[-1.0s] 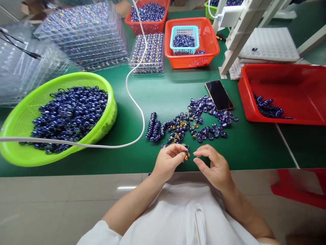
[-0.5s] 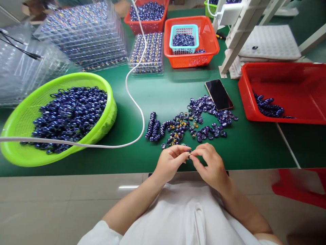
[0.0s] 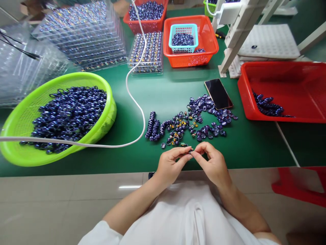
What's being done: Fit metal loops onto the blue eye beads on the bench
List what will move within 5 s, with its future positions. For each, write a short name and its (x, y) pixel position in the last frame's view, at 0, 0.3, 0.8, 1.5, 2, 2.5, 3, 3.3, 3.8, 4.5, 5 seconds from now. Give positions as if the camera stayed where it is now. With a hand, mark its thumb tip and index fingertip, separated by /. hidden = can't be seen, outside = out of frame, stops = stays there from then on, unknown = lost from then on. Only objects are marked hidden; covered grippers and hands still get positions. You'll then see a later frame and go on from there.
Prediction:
blue eye bead with metal loop: (191, 153) (189, 156) (187, 155) (189, 158) (189, 157) (189, 158) (191, 160) (192, 160) (192, 160) (191, 154) (187, 152)
left hand: (191, 156)/(192, 149) (190, 154)/(190, 152) (189, 153)/(189, 150) (191, 155)/(190, 152) (191, 156)/(189, 152) (189, 156)/(190, 153) (190, 159)/(192, 156) (190, 158)/(191, 155) (190, 158)/(192, 157) (191, 152)/(190, 150) (188, 150)/(187, 147)
right hand: (194, 152)/(196, 154) (193, 153)/(193, 155) (192, 162)/(185, 163) (197, 158)/(192, 156) (196, 157)/(191, 155) (195, 156)/(191, 155) (197, 157)/(192, 157) (196, 156)/(193, 157) (195, 156)/(193, 159) (213, 138)/(210, 136) (197, 155)/(193, 153)

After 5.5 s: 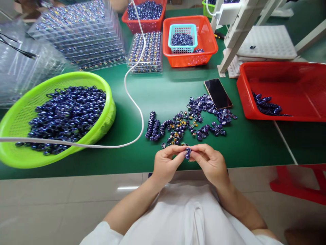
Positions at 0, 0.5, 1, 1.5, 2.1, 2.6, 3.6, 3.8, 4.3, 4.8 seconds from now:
blue eye bead with metal loop: (188, 154) (192, 153) (193, 158) (193, 157) (193, 159) stops
left hand: (187, 152)/(187, 149) (188, 156)/(190, 151) (189, 158)/(193, 155) (187, 157)/(194, 153) (186, 159)/(195, 156) (188, 159)/(191, 157) (191, 156)/(191, 153) (192, 156)/(192, 154) (190, 155)/(188, 154) (191, 157)/(190, 158)
right hand: (192, 154)/(190, 151) (192, 152)/(191, 148) (193, 155)/(190, 149) (194, 156)/(195, 155) (193, 156)/(195, 157) (192, 156)/(190, 153) (195, 157)/(191, 153) (195, 158)/(191, 152) (197, 160)/(191, 156) (194, 160)/(188, 156)

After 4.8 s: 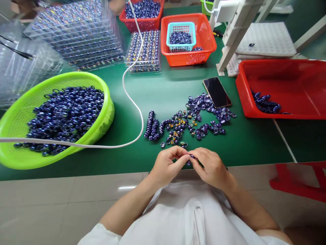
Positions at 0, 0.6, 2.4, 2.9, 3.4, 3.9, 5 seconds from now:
blue and gold eye bead with loop: (183, 144) (183, 144) (183, 145) (187, 150) (190, 151) (191, 162) (182, 164)
right hand: (193, 159)/(187, 155) (191, 159)/(185, 153) (188, 146)/(185, 146) (191, 151)/(189, 153) (195, 155)/(193, 148) (190, 166)/(186, 162) (186, 165)/(184, 167)

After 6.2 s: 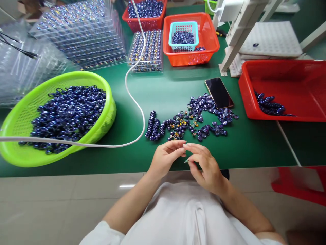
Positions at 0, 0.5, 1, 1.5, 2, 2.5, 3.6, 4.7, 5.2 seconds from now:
blue and gold eye bead with loop: (186, 161) (190, 154) (190, 156) (190, 157) (185, 154) (185, 155) (192, 150) (193, 159) (192, 155)
left hand: (186, 149)/(186, 143) (188, 156)/(191, 151) (187, 155)/(192, 151) (188, 157)/(191, 151) (186, 151)/(185, 148) (187, 152)/(186, 151) (192, 154)/(192, 149) (190, 151)/(190, 148) (190, 153)/(190, 151)
right hand: (191, 162)/(188, 163) (193, 153)/(194, 156) (191, 153)/(193, 156) (190, 152)/(194, 156) (189, 156)/(190, 155) (191, 158)/(188, 156) (193, 151)/(197, 154) (196, 159)/(192, 155) (198, 158)/(193, 154)

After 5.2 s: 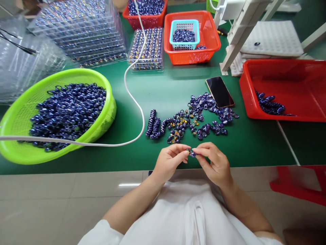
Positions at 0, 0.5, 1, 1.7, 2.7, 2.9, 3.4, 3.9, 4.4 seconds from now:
blue and gold eye bead with loop: (193, 154) (192, 158) (191, 157) (194, 158) (193, 155) (190, 152) (187, 148) (189, 151) (192, 151)
right hand: (198, 157)/(193, 152) (198, 158)/(194, 156) (197, 158)/(194, 156) (197, 155)/(195, 155) (206, 144)/(204, 142) (206, 137)/(203, 136) (198, 154)/(195, 154) (196, 153)/(192, 150) (196, 150)/(193, 147)

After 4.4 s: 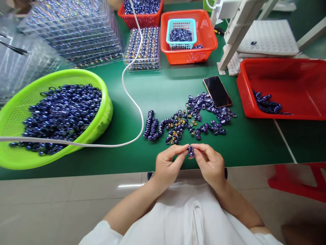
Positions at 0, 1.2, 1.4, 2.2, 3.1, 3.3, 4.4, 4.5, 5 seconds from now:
blue and gold eye bead with loop: (191, 152) (191, 154) (191, 152) (190, 158) (186, 160) (185, 158) hidden hidden hidden
left hand: (188, 153)/(191, 147) (188, 153)/(186, 152) (190, 155)/(188, 152) (196, 167)/(193, 148) (193, 167)/(192, 157) (189, 165)/(186, 151) unknown
right hand: (194, 151)/(191, 147) (194, 153)/(190, 149) (195, 153)/(191, 149) (193, 160)/(190, 159) (188, 164)/(184, 160) (188, 161)/(183, 157) (182, 142)/(175, 139) (181, 141)/(175, 139) (195, 146)/(191, 145)

